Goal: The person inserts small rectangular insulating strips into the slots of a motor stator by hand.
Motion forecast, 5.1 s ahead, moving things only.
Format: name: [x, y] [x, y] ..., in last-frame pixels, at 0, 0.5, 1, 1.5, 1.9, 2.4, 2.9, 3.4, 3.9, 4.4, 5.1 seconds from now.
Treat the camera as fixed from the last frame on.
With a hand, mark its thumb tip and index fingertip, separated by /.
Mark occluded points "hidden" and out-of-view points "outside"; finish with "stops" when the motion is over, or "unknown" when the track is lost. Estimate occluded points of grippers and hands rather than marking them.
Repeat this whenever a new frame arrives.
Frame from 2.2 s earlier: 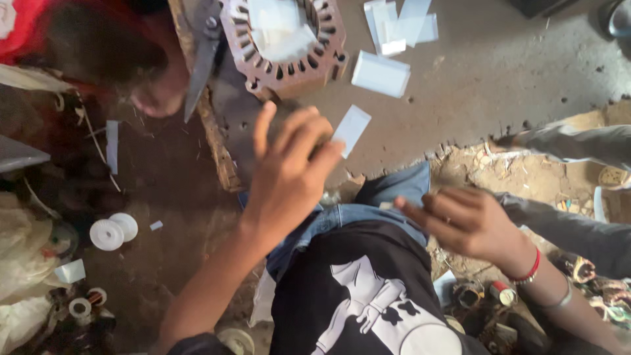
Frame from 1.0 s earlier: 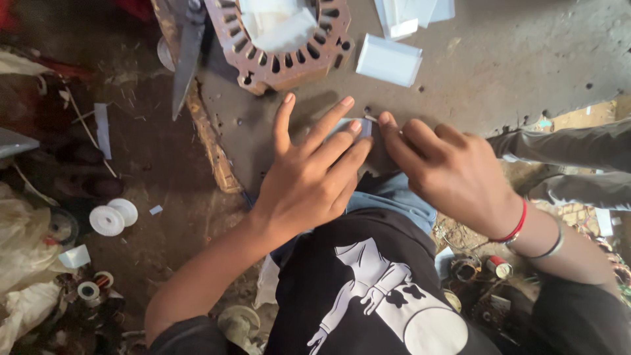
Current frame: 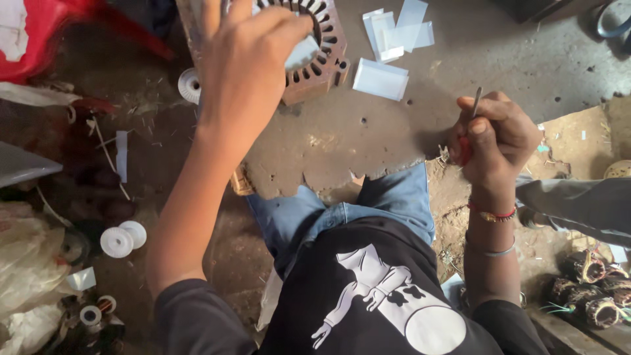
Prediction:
red-handled screwdriver: [472, 118] [472, 121] [385, 137] [377, 132] [372, 191] [387, 157] [374, 134] [370, 156] [452, 124] [453, 124] [463, 133]
translucent insulating strip: [381, 79] [383, 79] [350, 144] [350, 139] [348, 140] [342, 146] [347, 142] [340, 143] [303, 41] hidden hidden
translucent insulating strip: hidden hidden [380, 76] [380, 76] [380, 76] [380, 76] [380, 76] [380, 76] [380, 76] [380, 76] [366, 123]
left hand: [275, 32]/[306, 11] [391, 128]/[396, 90] [369, 173]/[373, 150] [368, 166]/[371, 138] [363, 161]/[367, 140] [340, 160]/[349, 149] [354, 162]/[363, 147] [361, 167]/[360, 137] [306, 70]/[310, 55] [340, 73]/[360, 47] [384, 154]/[383, 126]
right hand: [477, 122]/[466, 109] [474, 125]/[463, 110] [427, 167]/[391, 134] [425, 167]/[385, 130] [403, 185]/[376, 183] [430, 180]/[398, 151] [419, 162]/[380, 132] [417, 170]/[378, 151] [456, 126]/[454, 103] [456, 127]/[453, 106] [465, 128]/[459, 118]

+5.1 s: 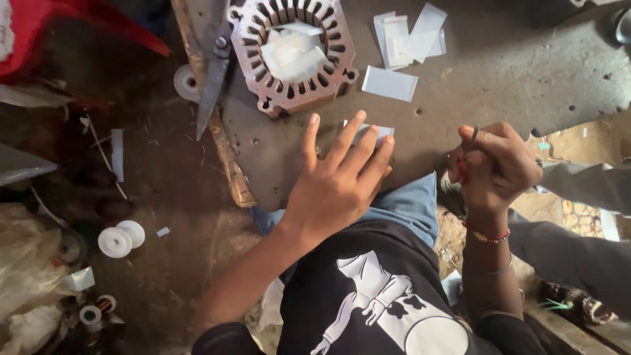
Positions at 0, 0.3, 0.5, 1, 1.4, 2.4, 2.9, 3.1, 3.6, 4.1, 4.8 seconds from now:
red-handled screwdriver: [470, 146] [478, 151] [478, 151] [487, 159] [485, 164] [394, 148] [389, 179] [474, 171] [492, 156] [403, 151] [436, 157]
translucent insulating strip: [369, 134] [370, 135] [369, 137] [368, 139] [366, 145] [366, 152] [361, 158] [361, 154] [383, 151] [370, 154] [344, 183]
left hand: [388, 168]/[387, 138] [388, 170]/[389, 146] [388, 169]/[389, 144] [391, 170]/[388, 144] [393, 178]/[389, 146] [382, 187]/[389, 156] [381, 182]/[387, 153] [390, 172]/[390, 153] [377, 173]/[394, 157] [384, 185]/[392, 162] [366, 199]/[377, 183]
right hand: [472, 140]/[466, 130] [484, 147]/[473, 133] [480, 151]/[471, 132] [487, 166]/[476, 139] [488, 174]/[472, 145] [436, 191]/[405, 144] [438, 198]/[400, 177] [479, 163]/[483, 136] [494, 164]/[488, 139] [450, 180]/[412, 151] [455, 170]/[448, 162]

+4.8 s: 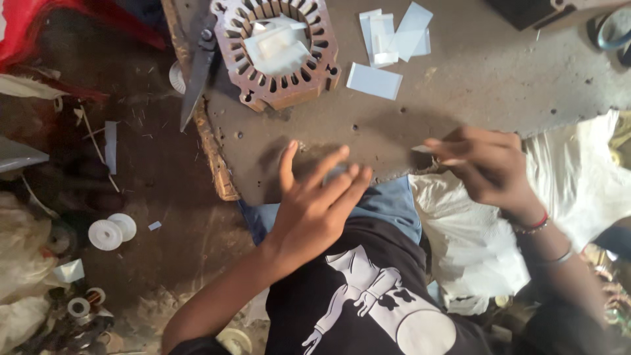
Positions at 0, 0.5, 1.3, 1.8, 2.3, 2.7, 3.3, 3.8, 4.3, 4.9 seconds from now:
red-handled screwdriver: [426, 149] [473, 140] [501, 146] [500, 150] [486, 156] [393, 135] [383, 145] [364, 206] [374, 192] [391, 181]
translucent insulating strip: [375, 81] [375, 81] [375, 81] [375, 81] [371, 113] [356, 142] [348, 142] [340, 141] [331, 132] [343, 137]
left hand: [359, 190]/[369, 174] [263, 24]/[290, 3] [317, 42]/outside [292, 15]/outside [384, 159]/[381, 125] [361, 168]/[377, 148] [357, 165]/[369, 139] [365, 158]/[362, 140] [336, 155]/[346, 146] [352, 159]/[350, 129]
right hand: [445, 162]/[438, 154] [479, 149]/[472, 132] [507, 156]/[498, 126] [508, 161]/[495, 133] [496, 145]/[482, 126] [428, 161]/[403, 133] [421, 168]/[388, 139] [385, 199]/[376, 197] [395, 196]/[382, 185] [401, 186]/[399, 178]

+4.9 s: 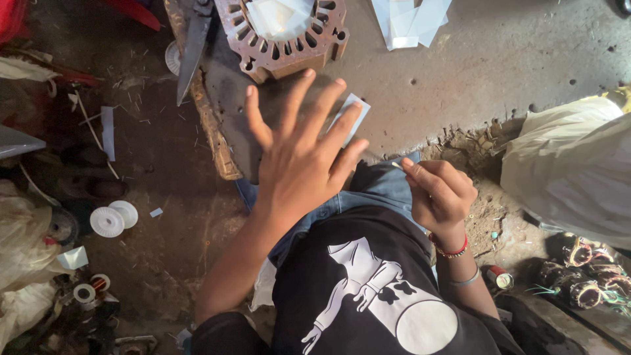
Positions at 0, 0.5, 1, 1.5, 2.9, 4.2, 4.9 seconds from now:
red-handled screwdriver: [398, 166] [392, 122] [376, 122] [526, 95] [512, 88] [502, 100] [416, 104]
translucent insulating strip: [349, 118] [348, 122] [350, 110] [345, 141] outside stops
translucent insulating strip: [431, 19] [431, 19] [431, 19] [431, 19] [431, 19] [411, 30] [376, 107]
translucent insulating strip: [403, 24] [403, 24] [403, 24] [403, 24] [403, 24] [385, 9] [384, 20]
translucent insulating strip: [382, 22] [382, 22] [382, 22] [382, 22] [382, 22] outside [377, 12]
left hand: [359, 142]/[357, 110] [356, 150]/[366, 129] [362, 142]/[362, 109] [358, 155]/[372, 140] [406, 47]/[423, 24] [410, 74]/[421, 29] [375, 140]/[398, 115]
right hand: [408, 171]/[406, 162] [429, 150]/[405, 125] [418, 141]/[385, 118] [542, 80]/[542, 65] [522, 93]/[508, 79] [514, 104]/[498, 86] [450, 133]/[425, 102]

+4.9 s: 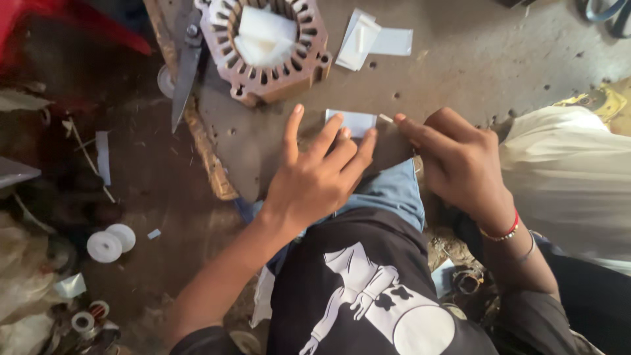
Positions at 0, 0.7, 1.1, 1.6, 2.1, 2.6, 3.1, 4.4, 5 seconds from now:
red-handled screwdriver: [389, 119] [385, 113] [377, 123] [373, 133] [387, 205] [376, 127] [370, 137] [492, 104] [500, 101]
translucent insulating strip: [351, 124] [352, 120] [348, 122] [346, 121] [350, 126] [346, 134] [340, 126] [273, 26] [273, 26]
translucent insulating strip: [389, 41] [389, 41] [389, 41] [389, 41] [389, 41] [389, 41] [389, 41] [389, 41] [352, 133]
left hand: [353, 154]/[373, 131] [356, 147]/[376, 127] [360, 154]/[369, 127] [359, 152]/[363, 114] [345, 153]/[345, 130] [356, 170]/[364, 146] [354, 160]/[357, 124] [358, 92]/[376, 61] [365, 166]/[366, 139]
right hand: [423, 146]/[397, 118] [429, 146]/[393, 110] [421, 157]/[382, 117] [415, 157]/[381, 127] [417, 217]/[395, 194] [423, 154]/[386, 128] [413, 155]/[377, 129] [510, 92]/[501, 85] [519, 96]/[503, 85]

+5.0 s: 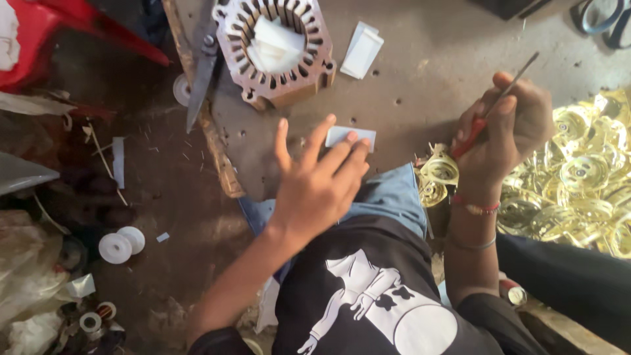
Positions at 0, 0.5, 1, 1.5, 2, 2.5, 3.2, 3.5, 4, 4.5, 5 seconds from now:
red-handled screwdriver: [493, 106] [418, 109] [373, 132] [383, 162] [369, 199] [390, 161] [370, 140] [371, 134] [446, 112] [451, 124] [455, 126]
translucent insulating strip: [351, 139] [348, 139] [348, 134] [341, 139] [337, 122] [349, 130] [346, 139] [341, 131] [331, 166] [298, 106] [261, 37]
translucent insulating strip: [363, 54] [363, 54] [363, 54] [363, 54] [363, 54] [363, 54] [363, 54] [363, 54] [363, 54] [363, 54] [370, 113]
large metal scissors: [205, 63] [205, 63] [205, 63] [205, 63] [205, 63] [205, 63] [205, 63] [205, 63] [205, 63] [171, 79] [178, 65]
left hand: [364, 170]/[364, 145] [361, 171]/[369, 146] [358, 172]/[364, 143] [354, 165]/[364, 136] [352, 149]/[352, 134] [346, 153]/[355, 136] [346, 168]/[358, 145] [349, 165]/[357, 133] [343, 181]/[354, 175] [266, 38]/[280, 8] [363, 150]/[370, 133]
right hand: [511, 101]/[496, 91] [441, 137]/[432, 115] [421, 163]/[377, 132] [413, 170]/[376, 158] [394, 218]/[377, 197] [420, 173]/[401, 156] [411, 165]/[378, 139] [409, 157]/[379, 133] [445, 125]/[439, 110] [455, 128]/[443, 115] [460, 130]/[448, 115]

